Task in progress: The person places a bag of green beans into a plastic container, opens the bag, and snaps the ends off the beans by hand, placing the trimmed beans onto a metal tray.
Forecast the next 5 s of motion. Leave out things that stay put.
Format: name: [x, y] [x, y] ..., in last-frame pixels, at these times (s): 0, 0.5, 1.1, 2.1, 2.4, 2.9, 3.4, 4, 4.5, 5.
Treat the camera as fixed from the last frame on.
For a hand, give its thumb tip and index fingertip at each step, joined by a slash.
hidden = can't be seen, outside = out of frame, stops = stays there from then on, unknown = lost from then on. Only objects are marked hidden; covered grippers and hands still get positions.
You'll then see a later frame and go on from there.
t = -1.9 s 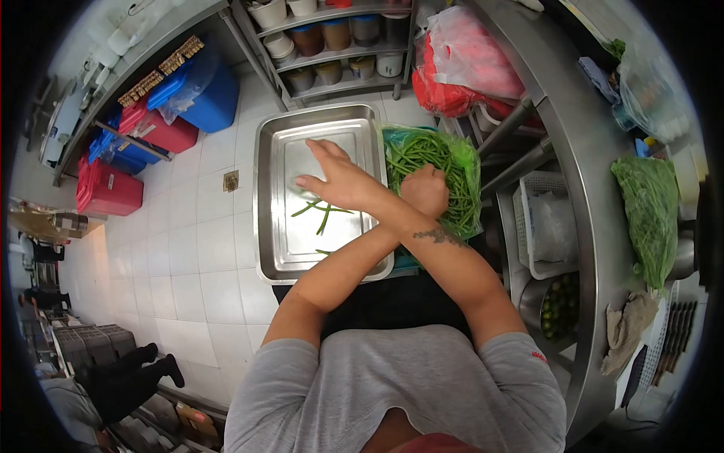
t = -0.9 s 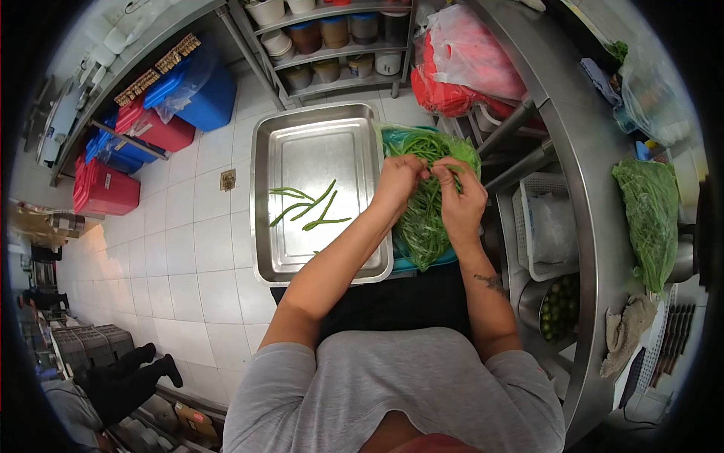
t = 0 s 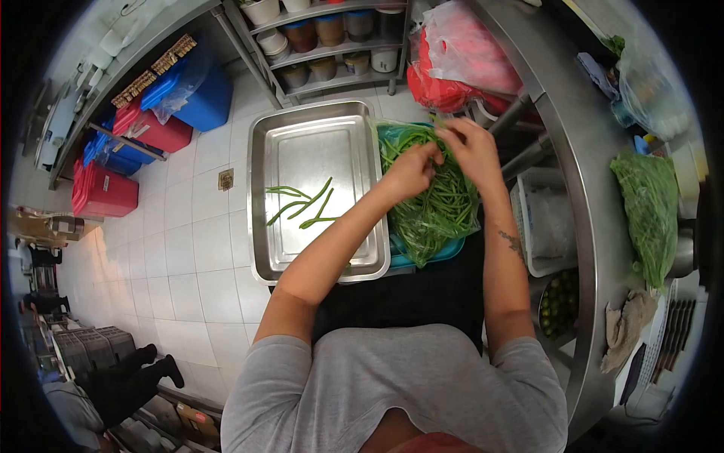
green plastic bag of green beans: [431, 197] [431, 197] [431, 197] [431, 197] [431, 197] [431, 197] [431, 197] [415, 151] [408, 167] [399, 164]
teal plastic container: [430, 254] [430, 254] [430, 254] [430, 254] [430, 254] [430, 254] [430, 254] [431, 196] [408, 230] [399, 225]
rectangular metal tray: [317, 191] [317, 191] [317, 191] [317, 191] [317, 191] [317, 191] [317, 191] [304, 166] [297, 172] [293, 168]
single green bean: hidden hidden [426, 153] [422, 176] [423, 173] hidden hidden hidden hidden hidden
left hand: [438, 167]/[434, 162] [420, 157]/[422, 143] [415, 169]/[416, 176] [419, 179]/[416, 174] [418, 156]/[408, 149] [401, 215]/[392, 217] [389, 163]/[379, 170] [422, 230]/[423, 226] [399, 183]/[401, 181] [376, 152]/[376, 151]
right hand: [443, 132]/[444, 125] [391, 121]/[387, 110] [442, 136]/[440, 133] [428, 186]/[422, 134] [430, 177]/[423, 126] [366, 122]/[363, 101] [454, 108]/[451, 105] [461, 149]/[447, 156] [456, 171]/[442, 172] [390, 155]/[391, 148]

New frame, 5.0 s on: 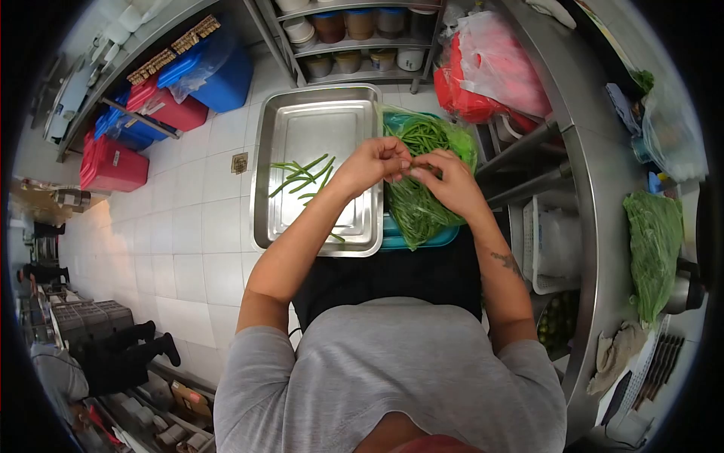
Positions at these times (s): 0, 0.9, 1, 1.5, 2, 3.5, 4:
small bunch of green beans: [412, 166] [445, 162] [441, 162] [433, 151] [455, 136] [425, 168] [443, 153]
left hand: [407, 164]/[407, 163] [409, 183]/[408, 180] [410, 193]/[411, 186] [406, 115]/[409, 125] [427, 151]/[422, 158] [414, 147]/[413, 137] [425, 135]/[419, 130]
right hand: [420, 169]/[421, 161] [444, 149]/[442, 150] [437, 154]/[437, 155] [431, 153]/[433, 155] [453, 129]/[447, 131] [427, 162]/[413, 165] [439, 147]/[430, 155]

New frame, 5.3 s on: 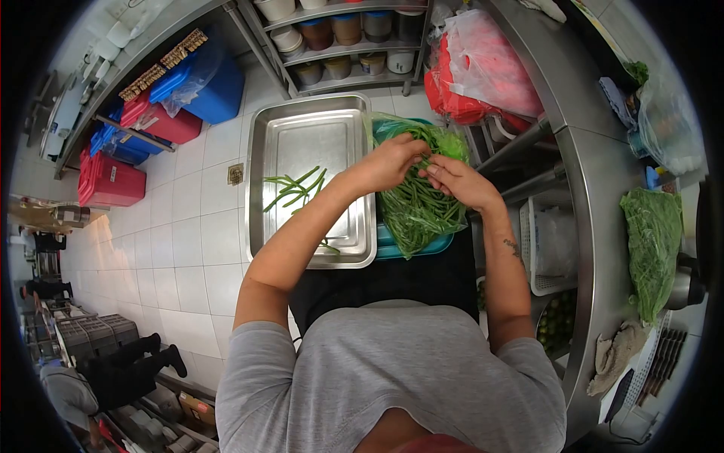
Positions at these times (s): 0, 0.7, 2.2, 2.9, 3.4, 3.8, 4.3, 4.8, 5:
small bunch of green beans: [428, 168] [431, 163] [432, 155] [445, 151] [452, 152] [435, 150] hidden hidden hidden
left hand: [416, 161]/[424, 153] [425, 165]/[422, 165] [412, 155]/[406, 161] [420, 149]/[417, 149] [431, 161]/[427, 170] [367, 132]/[362, 137] [420, 180]/[429, 168] [419, 196]/[430, 189] [416, 202]/[428, 193]
right hand: [429, 167]/[422, 174] [434, 164]/[427, 178] [429, 150]/[429, 146] [444, 145]/[446, 142] [456, 142]/[457, 139] [419, 148]/[421, 143] [443, 170]/[436, 162] [453, 166]/[448, 152] [453, 160]/[446, 150]

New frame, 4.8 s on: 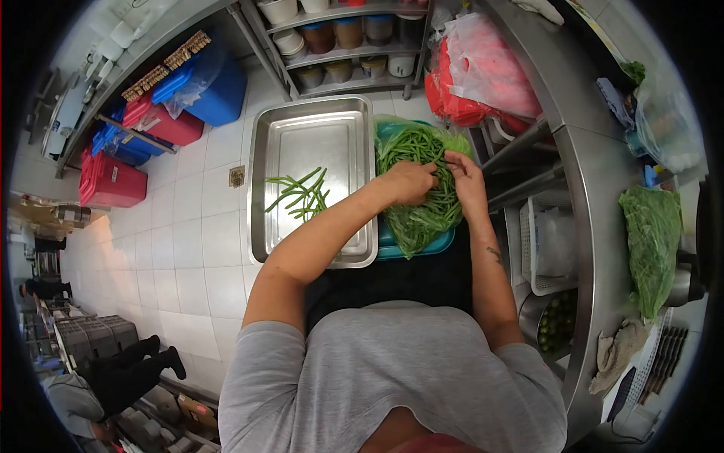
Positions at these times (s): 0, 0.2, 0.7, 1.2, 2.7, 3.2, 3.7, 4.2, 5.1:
small bunch of green beans: hidden hidden [425, 143] [419, 147] [420, 166] [421, 168] [421, 170] [424, 158] [430, 167]
left hand: [420, 196]/[430, 188] [416, 202]/[429, 193] [423, 160]/[422, 147] [422, 156]/[420, 138] [403, 156]/[401, 154] [413, 157]/[411, 150] [408, 158]/[406, 156] [404, 157]/[408, 151] [412, 152]/[417, 146]
right hand: [453, 167]/[448, 152] [453, 161]/[447, 151] [438, 153]/[433, 137] [421, 150]/[414, 156] [418, 171]/[412, 172] [424, 178]/[414, 181] [422, 171]/[412, 179] [425, 167]/[421, 171] [429, 168]/[424, 177]

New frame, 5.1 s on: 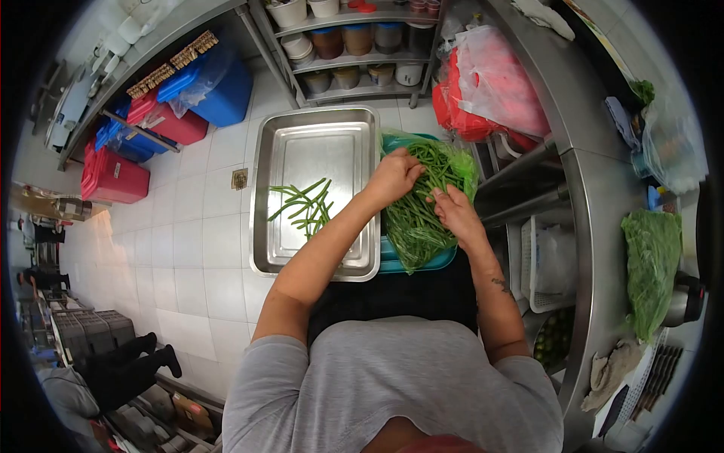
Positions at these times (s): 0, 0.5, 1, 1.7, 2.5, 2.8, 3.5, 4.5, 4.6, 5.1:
small bunch of green beans: [437, 187] [433, 176] [437, 180] [454, 167] [449, 163] [437, 164] [299, 202] hidden hidden hidden
small bunch of green beans: hidden hidden hidden hidden hidden hidden hidden [419, 153] [414, 150] [418, 178]
left hand: [418, 169]/[423, 162] [421, 156]/[421, 154] [404, 170]/[403, 175] [416, 171]/[412, 185] [432, 181]/[432, 187] [423, 182]/[420, 181] [419, 191]/[431, 181] [420, 166]/[421, 159] [421, 169]/[422, 164] [410, 157]/[412, 152]
right hand: [435, 187]/[430, 195] [428, 184]/[424, 193] [443, 165]/[434, 159] [463, 157]/[458, 153] [459, 153]/[453, 146] [435, 160]/[428, 154] [432, 158]/[429, 148] [425, 175]/[419, 156] [415, 175]/[406, 156] [420, 177]/[413, 175]

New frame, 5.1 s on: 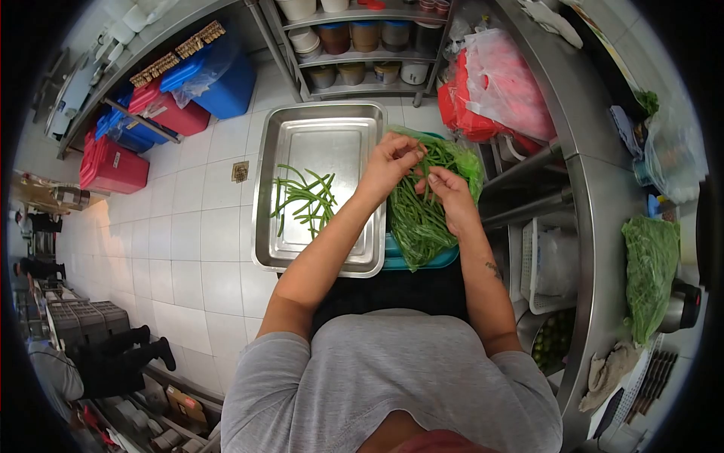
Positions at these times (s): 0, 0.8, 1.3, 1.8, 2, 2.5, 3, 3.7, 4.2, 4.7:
small bunch of green beans: [427, 176] [429, 170] [441, 177] [420, 188] [442, 176] [447, 161] [396, 147] [309, 195] stops
small bunch of green beans: hidden hidden hidden hidden hidden hidden hidden [414, 155] [432, 167] [433, 180]
left hand: [420, 154]/[422, 150] [415, 172]/[427, 162] [428, 161]/[432, 161] [424, 145]/[423, 150] [419, 153]/[418, 153] [412, 159]/[414, 172] [432, 190]/[439, 171] [422, 167]/[425, 159] [421, 166]/[425, 151] [414, 147]/[408, 158]
right hand: [429, 175]/[421, 173] [432, 174]/[433, 169] [448, 176]/[449, 181] [421, 186]/[414, 193] [454, 155]/[443, 157] [457, 154]/[444, 155] [391, 140]/[387, 131] [426, 161]/[420, 143] [436, 176]/[437, 171] [439, 187]/[441, 186]

